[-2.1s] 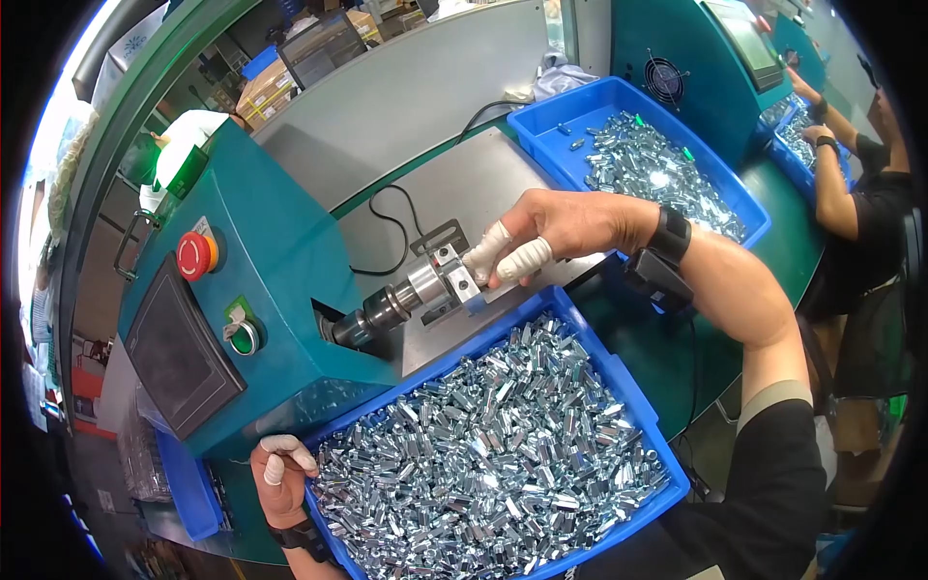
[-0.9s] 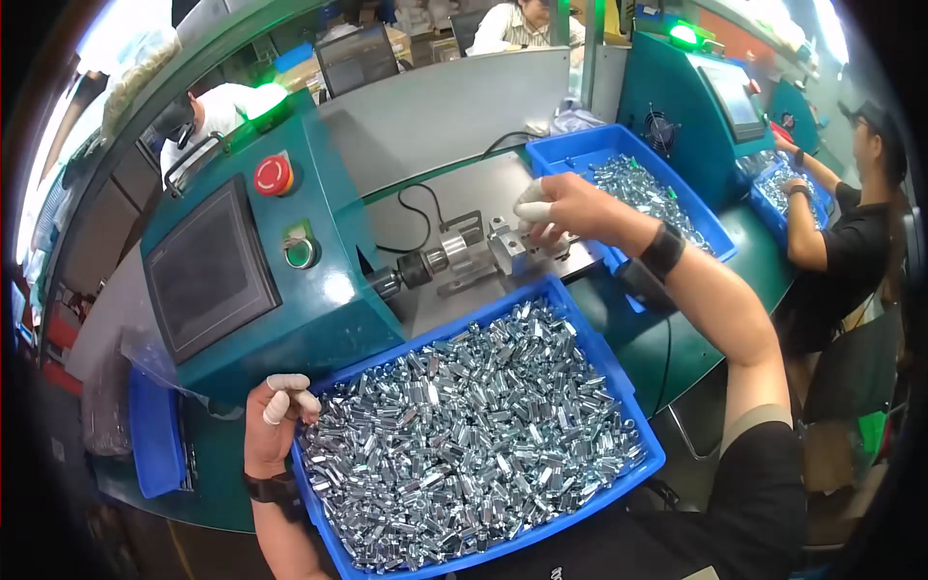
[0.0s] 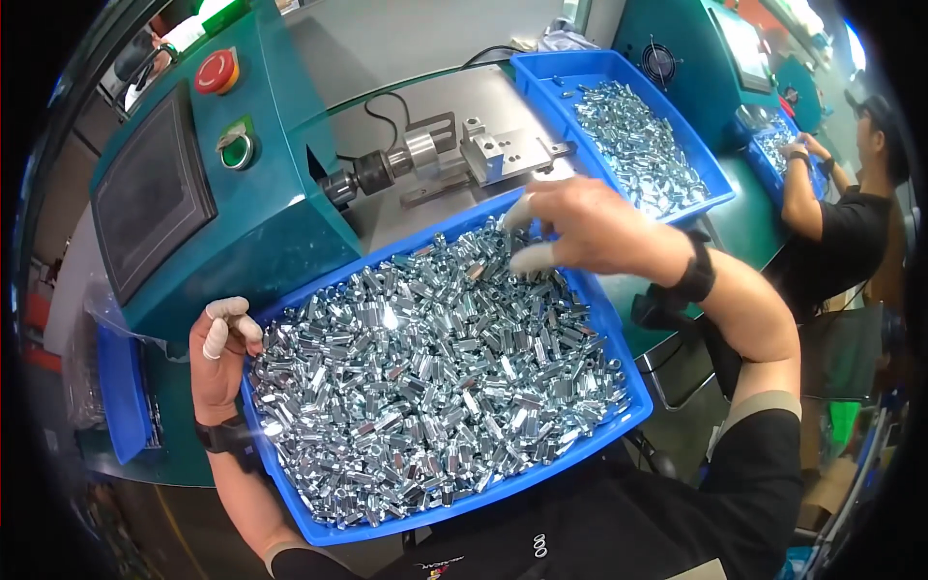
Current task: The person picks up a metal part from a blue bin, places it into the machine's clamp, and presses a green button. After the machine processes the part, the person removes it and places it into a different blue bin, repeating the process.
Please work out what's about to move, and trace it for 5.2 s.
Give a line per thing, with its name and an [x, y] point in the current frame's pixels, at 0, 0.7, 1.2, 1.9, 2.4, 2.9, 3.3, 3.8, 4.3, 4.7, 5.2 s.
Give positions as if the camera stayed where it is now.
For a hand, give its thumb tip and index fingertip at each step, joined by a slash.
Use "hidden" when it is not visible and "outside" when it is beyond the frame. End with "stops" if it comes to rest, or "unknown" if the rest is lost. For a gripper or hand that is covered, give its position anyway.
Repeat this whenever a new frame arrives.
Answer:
sliding metal clamp block: [484, 155] [484, 155] [485, 151] [477, 155] [453, 159] [448, 158] [456, 154] [487, 152] stops
small silver hex part: hidden [487, 129] [477, 136] [460, 153] [438, 157] hidden hidden hidden [514, 87] hidden hidden
left hand: [218, 318]/[245, 301] [220, 324]/[247, 310] [222, 328]/[250, 315] [222, 325]/[248, 313] [214, 331]/[238, 318] [207, 330]/[232, 320] [207, 332]/[230, 318] [215, 323]/[239, 307] [230, 323]/[255, 311] [221, 313]/[247, 300] [227, 323]/[252, 311]
right hand: [531, 241]/[521, 216] [500, 128]/[498, 122] [501, 140]/[494, 130] [500, 161]/[482, 144] [489, 155]/[465, 156] [481, 157]/[460, 159] [480, 154]/[463, 160] [479, 124]/[487, 124] [529, 120]/[528, 89] [592, 140]/[590, 118] [521, 251]/[516, 235]

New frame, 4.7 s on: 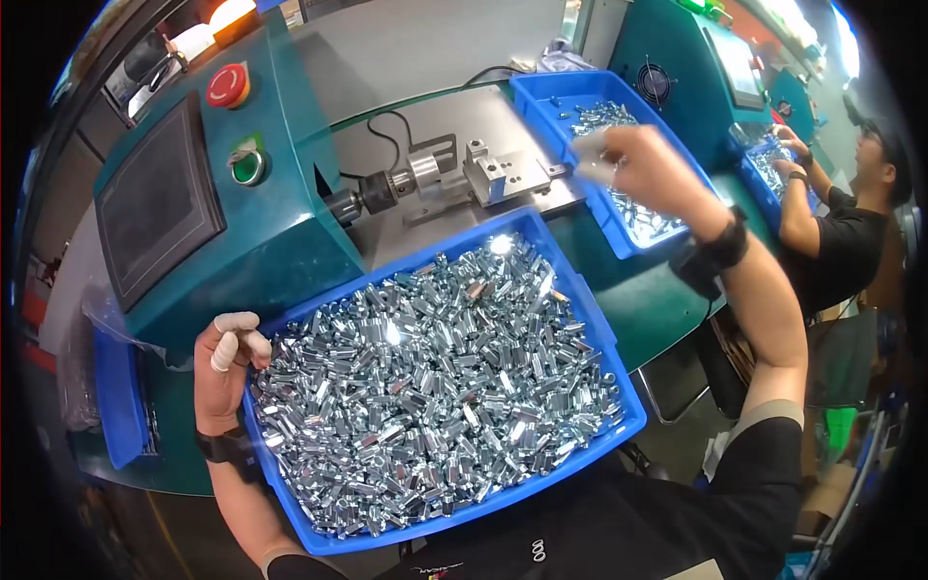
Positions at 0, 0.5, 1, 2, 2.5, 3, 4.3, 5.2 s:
sliding metal clamp block: [486, 173] [486, 173] [486, 173] [486, 173] [491, 180] [476, 185] [454, 186] [495, 181]
small silver hex part: hidden hidden [532, 233] [487, 160] [477, 175] [460, 181] hidden [505, 96]
left hand: [228, 331]/[254, 318] [234, 341]/[258, 329] [238, 350]/[262, 338] [235, 353]/[258, 342] [236, 354]/[259, 342] [234, 350]/[256, 338] [219, 350]/[241, 337] [234, 341]/[258, 326]
right hand: [593, 168]/[591, 146] [523, 277]/[518, 261] [541, 247]/[528, 222] [500, 162]/[500, 156] [508, 181]/[500, 162] [502, 192]/[485, 179] [480, 174]/[470, 183] [527, 139]/[520, 101]

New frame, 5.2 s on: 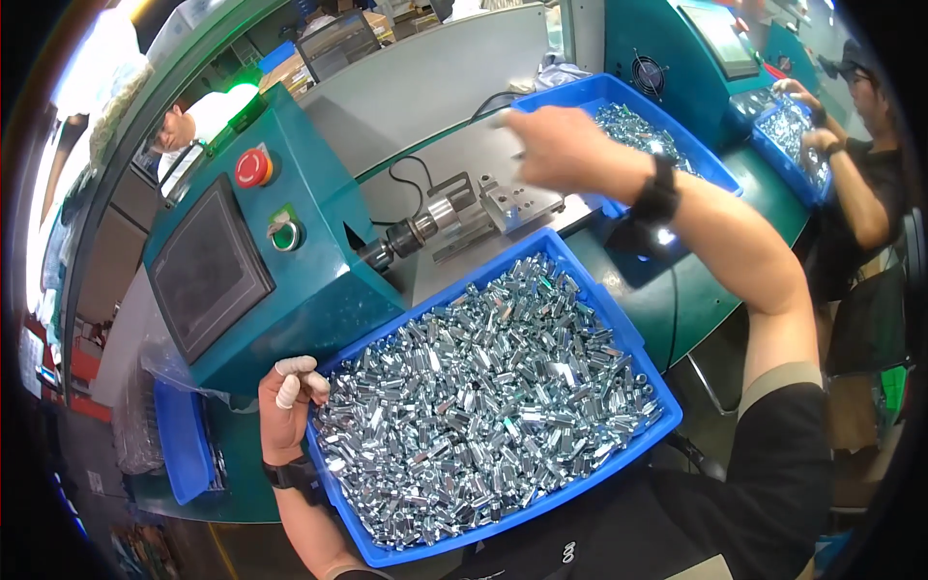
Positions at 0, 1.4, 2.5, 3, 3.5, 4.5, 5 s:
sliding metal clamp block: [502, 206] [502, 206] [496, 207] [472, 219] [466, 217] [498, 213] [501, 204]
small silver hex part: hidden [500, 182] [479, 206] [459, 218] [454, 216] hidden hidden
right hand: [525, 161]/[511, 127] [514, 182]/[507, 175] [518, 211]/[505, 193] [505, 211]/[485, 210] [500, 216]/[478, 214] [486, 198]/[504, 183] [506, 173]/[501, 143]

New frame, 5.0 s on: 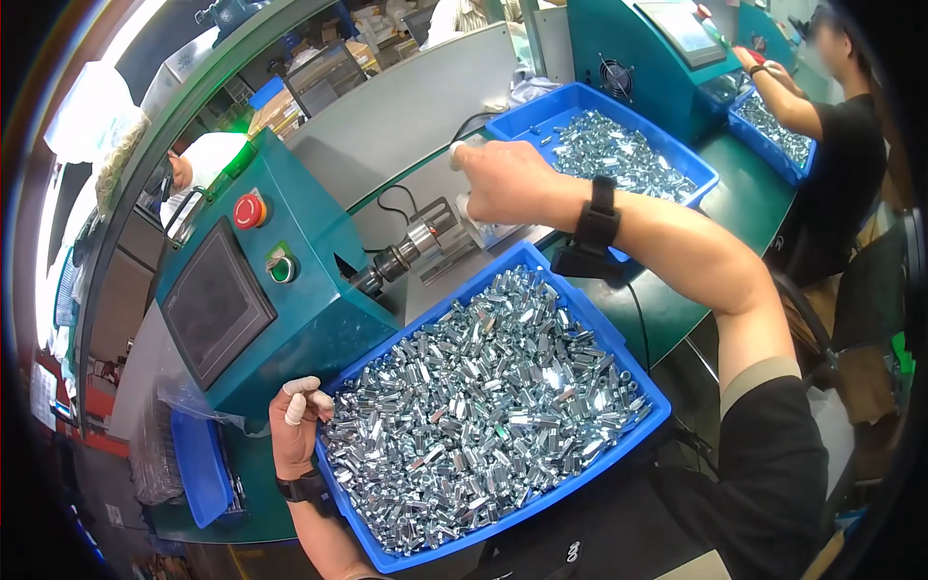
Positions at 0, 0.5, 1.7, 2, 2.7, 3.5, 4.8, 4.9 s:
sliding metal clamp block: [477, 223] [477, 223] [477, 223] [477, 223] [470, 230] [447, 244] [481, 234] [481, 235]
small silver hex part: hidden hidden [471, 204] [466, 207] [453, 230] [435, 242] hidden hidden
right hand: [477, 195]/[470, 167] [565, 209]/[563, 199] [481, 203]/[481, 195] [476, 202]/[473, 194] [483, 229]/[474, 220] [477, 233]/[461, 236] [458, 214]/[465, 191] [459, 215]/[463, 188]

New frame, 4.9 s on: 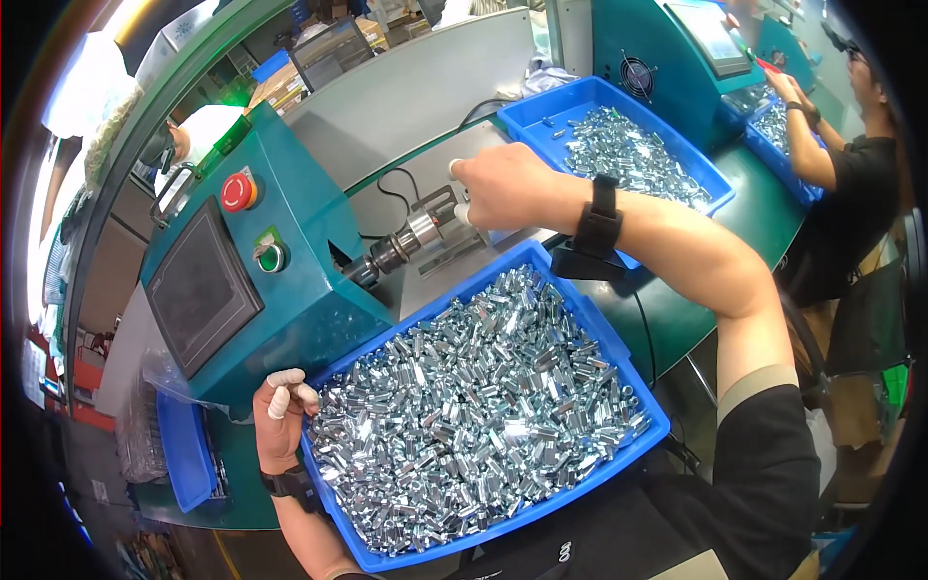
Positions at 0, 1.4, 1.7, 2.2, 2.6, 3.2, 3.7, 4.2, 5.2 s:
sliding metal clamp block: [487, 229] [484, 219] [484, 219] [484, 219] [484, 218] [453, 233] [457, 228] [450, 232] [482, 220]
small silver hex part: hidden [488, 189] [475, 198] [473, 204] [469, 214] [441, 232] [443, 227] hidden hidden
right hand: [465, 206]/[472, 178] [497, 195]/[489, 187] [487, 199]/[477, 191] [494, 200]/[474, 196] [504, 215]/[486, 199] [487, 234]/[475, 228] [494, 226]/[471, 223] [482, 236]/[461, 231] [475, 197]/[484, 197]

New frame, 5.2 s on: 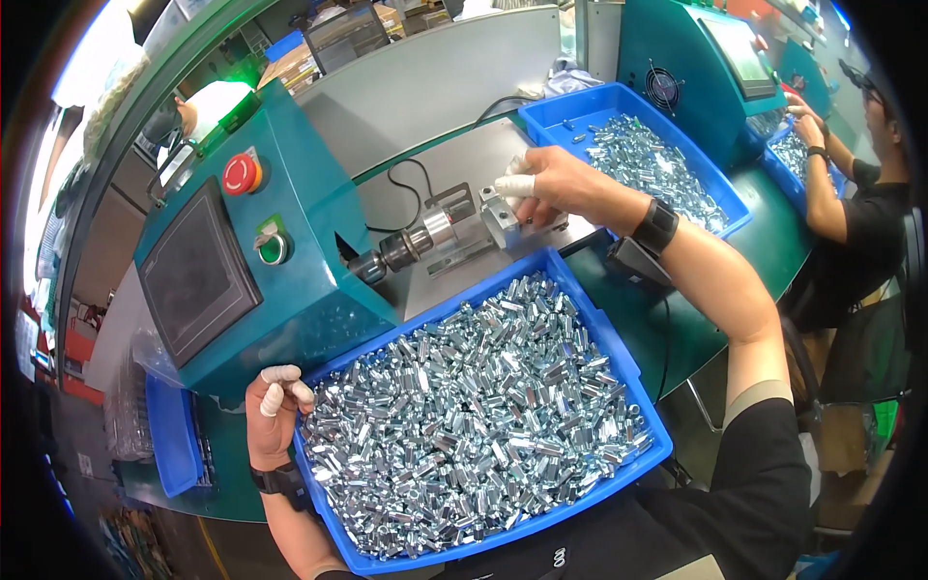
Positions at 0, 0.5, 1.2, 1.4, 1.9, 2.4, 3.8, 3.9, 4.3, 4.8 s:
sliding metal clamp block: [500, 219] [499, 218] [499, 218] [499, 218] [499, 218] [503, 217] [467, 233] [467, 234] [503, 218] [504, 211]
small silver hex part: hidden hidden hidden [501, 214] [494, 195] [488, 211] [453, 228] [453, 229] hidden hidden
right hand: [495, 194]/[503, 195] [514, 170]/[514, 135] [516, 326]/[487, 321] [515, 230]/[504, 218] [508, 194]/[503, 184] [515, 219]/[508, 201] [500, 234]/[476, 223] [499, 231]/[476, 222] [492, 196]/[498, 176] [582, 152]/[576, 121]

